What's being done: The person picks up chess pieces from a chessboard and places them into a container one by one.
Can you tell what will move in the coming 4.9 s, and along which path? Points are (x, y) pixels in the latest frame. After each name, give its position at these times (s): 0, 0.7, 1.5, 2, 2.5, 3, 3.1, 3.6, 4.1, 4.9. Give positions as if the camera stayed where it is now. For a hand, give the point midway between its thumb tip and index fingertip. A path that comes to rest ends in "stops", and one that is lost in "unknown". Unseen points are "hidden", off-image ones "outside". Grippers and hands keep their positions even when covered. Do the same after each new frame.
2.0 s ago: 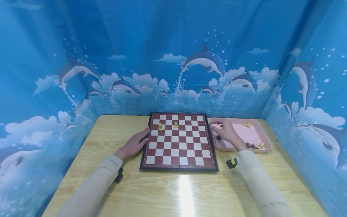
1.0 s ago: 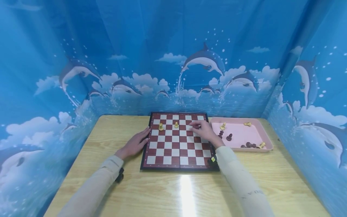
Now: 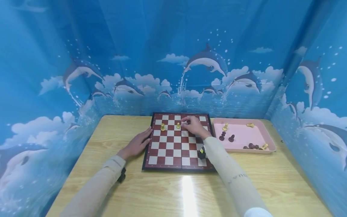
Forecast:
small yellow chess pawn: (178, 125) (178, 126) (179, 126) (182, 128) (186, 130) (194, 129) (196, 129) (210, 127) (226, 127) (240, 130)
right hand: (181, 123) (178, 124) (178, 125) (181, 128) (185, 128) (193, 127) (196, 127) (210, 125) (227, 124) (240, 128)

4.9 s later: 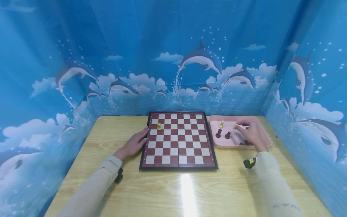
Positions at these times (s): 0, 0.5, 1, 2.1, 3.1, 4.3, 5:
small yellow chess pawn: (235, 127) (237, 128) (237, 130) (246, 138) stops
right hand: (235, 125) (238, 127) (238, 129) (195, 120) (160, 125) (158, 126) (163, 124)

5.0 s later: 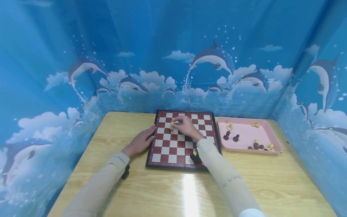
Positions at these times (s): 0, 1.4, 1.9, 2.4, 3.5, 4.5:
larger yellow chess piece: (172, 126) (206, 130) (221, 131) (241, 133) (248, 134) (246, 136)
right hand: (171, 123) (205, 128) (222, 130) (242, 131) (248, 132) (247, 134)

